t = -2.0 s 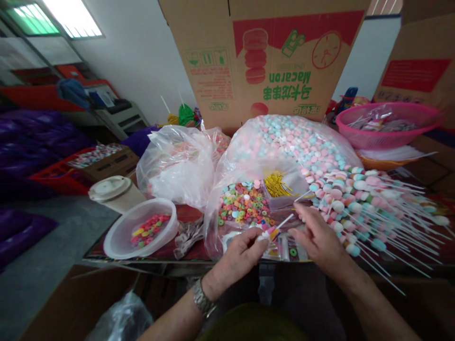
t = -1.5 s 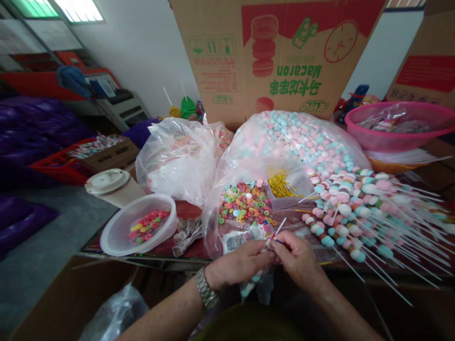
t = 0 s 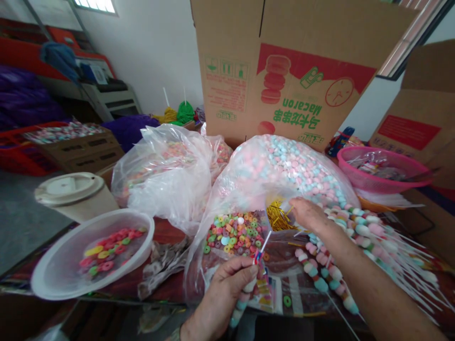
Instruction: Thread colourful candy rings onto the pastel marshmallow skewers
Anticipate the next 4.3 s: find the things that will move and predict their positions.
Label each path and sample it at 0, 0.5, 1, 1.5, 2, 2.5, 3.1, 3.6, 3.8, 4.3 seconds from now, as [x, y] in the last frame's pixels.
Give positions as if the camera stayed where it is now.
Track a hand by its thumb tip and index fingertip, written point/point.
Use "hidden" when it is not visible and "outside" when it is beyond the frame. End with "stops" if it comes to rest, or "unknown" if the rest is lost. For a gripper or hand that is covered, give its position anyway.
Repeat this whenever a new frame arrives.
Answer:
wrapped marshmallow skewer: [248, 287] [245, 281] [250, 288] [257, 300] [247, 339] [217, 307] [308, 304] hidden hidden hidden
gold twist tie: hidden [276, 206] [263, 267] [268, 282] [267, 304] hidden hidden hidden hidden hidden
left hand: [257, 266]/[254, 272] [253, 265]/[251, 272] [261, 264]/[259, 267] [271, 293]/[267, 310] [267, 316]/[269, 295] [188, 256]/[242, 277] outside [248, 264]/[246, 271] [247, 272]/[249, 277] outside/[303, 288]
right hand: [293, 208]/[292, 209] [274, 206]/[276, 201] [268, 269]/[272, 286] [261, 287]/[271, 310] [262, 317]/[265, 332] [246, 307]/[244, 325] [303, 330]/[295, 307] outside [259, 277]/[258, 268] [318, 340]/outside

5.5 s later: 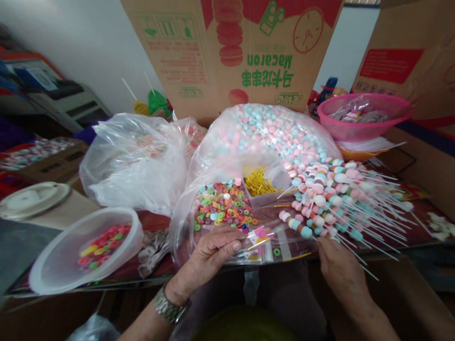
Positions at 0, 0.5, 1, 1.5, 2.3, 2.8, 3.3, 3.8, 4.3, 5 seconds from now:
marshmallow skewer with blue base: [301, 227] [297, 253] [307, 243] [297, 259] [268, 259] [273, 234] [251, 253] [254, 248] [249, 250] [246, 246]
clear printed candy wrapper: [255, 239] [248, 241] [256, 242] [256, 248] [255, 255] [250, 215] [227, 228] [234, 221] [230, 228] [237, 228]
left hand: [239, 245]/[247, 240] [238, 242]/[247, 243] [242, 245]/[253, 245] [244, 246]/[256, 244] [264, 265]/[256, 252] [252, 239]/[237, 209] [228, 203]/[232, 215] [238, 216]/[252, 230] [224, 201]/[229, 212] [240, 210]/[247, 222]
right hand: [324, 245]/[318, 247] [337, 281]/[327, 265] [344, 275]/[335, 261] [344, 287]/[329, 276] [302, 279]/[296, 289] [291, 261]/[290, 276] [281, 286]/[270, 281] [271, 272]/[267, 287] [275, 281]/[268, 284] [262, 279]/[259, 293]

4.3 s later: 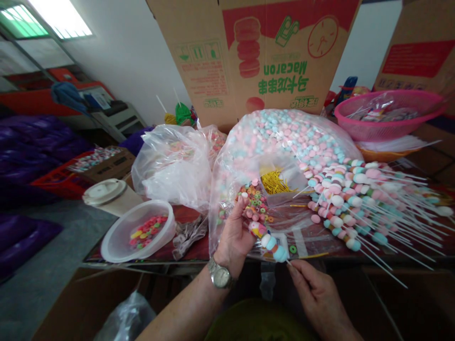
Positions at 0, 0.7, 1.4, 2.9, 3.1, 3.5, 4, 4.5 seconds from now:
marshmallow skewer with blue base: [266, 240] [263, 236] [258, 232] [253, 225] [251, 221] [253, 216] [272, 229] [269, 240]
clear printed candy wrapper: [249, 220] [255, 220] [252, 222] [250, 220] [250, 218] [253, 215] [272, 229] [271, 239]
left hand: [243, 195]/[248, 205] [257, 204]/[264, 215] [251, 202]/[253, 211] [242, 203]/[255, 219] [257, 213]/[270, 227] [272, 216]/[278, 231] [269, 239]/[273, 218] [280, 244]/[283, 245]
right hand: [290, 270]/[284, 274] [278, 267]/[276, 279] [280, 270]/[272, 272] [285, 261]/[276, 254] [283, 254]/[275, 253] [281, 251]/[275, 258] [292, 242]/[297, 262] [298, 230]/[296, 226]

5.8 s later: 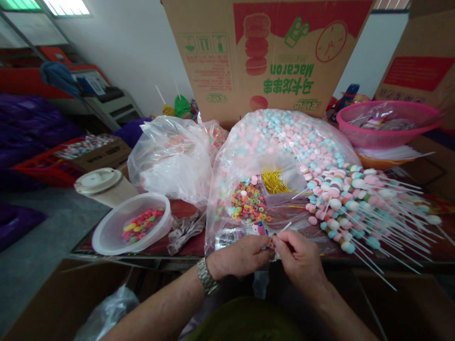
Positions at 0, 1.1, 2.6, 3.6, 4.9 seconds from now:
marshmallow skewer with blue base: [262, 258] [243, 239] [263, 268] [253, 256] hidden
clear printed candy wrapper: [262, 260] [243, 239] [263, 270] [252, 260] hidden
gold twist tie: hidden [271, 180] [278, 241] hidden hidden
left hand: [276, 254]/[277, 261] [248, 226]/[251, 230] [278, 242]/[280, 253] [203, 222]/[240, 260] [250, 222]/[251, 225]
right hand: [282, 237]/[278, 245] [269, 183]/[269, 183] [280, 241]/[277, 216] [258, 248]/[258, 265] [365, 266]/[365, 265]

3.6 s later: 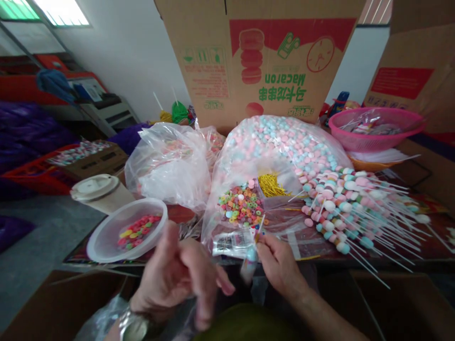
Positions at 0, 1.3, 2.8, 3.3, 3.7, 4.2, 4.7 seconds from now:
marshmallow skewer with pink base: hidden hidden [316, 202] [319, 218] [306, 240] [306, 242] [290, 247]
clear printed candy wrapper: hidden [253, 222] [279, 233] [259, 224] [261, 227] [266, 231] [270, 241]
left hand: [201, 226]/[237, 262] [248, 227]/[249, 230] [269, 237]/[270, 244] [251, 230]/[256, 231] [255, 230]/[257, 234] [257, 237]/[256, 241] [267, 239]/[265, 238]
right hand: [255, 252]/[256, 268] [359, 265]/[359, 265] [318, 212]/[318, 228] [340, 242]/[333, 239] [355, 276]/[341, 264] [364, 283]/[348, 271] [339, 275]/[327, 274]

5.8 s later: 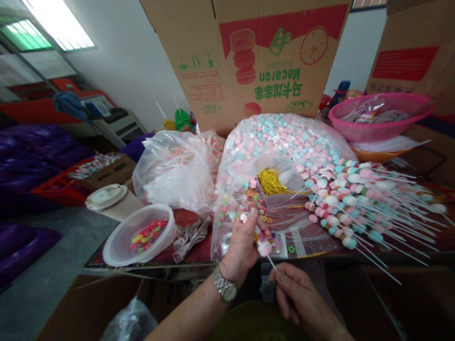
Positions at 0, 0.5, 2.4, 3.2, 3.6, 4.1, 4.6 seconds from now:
marshmallow skewer with pink base: [257, 232] [256, 213] hidden hidden [256, 260] [255, 291] [252, 226]
clear printed candy wrapper: [252, 224] [254, 210] hidden hidden [256, 263] [251, 297] [250, 220]
gold twist tie: hidden hidden hidden [282, 181] [264, 238] [269, 268] hidden
right hand: [275, 269]/[270, 284] [273, 247]/[274, 267] [273, 279]/[279, 293] [284, 188]/[284, 195] [265, 243]/[259, 221] [265, 270]/[266, 283] [267, 255]/[264, 260]

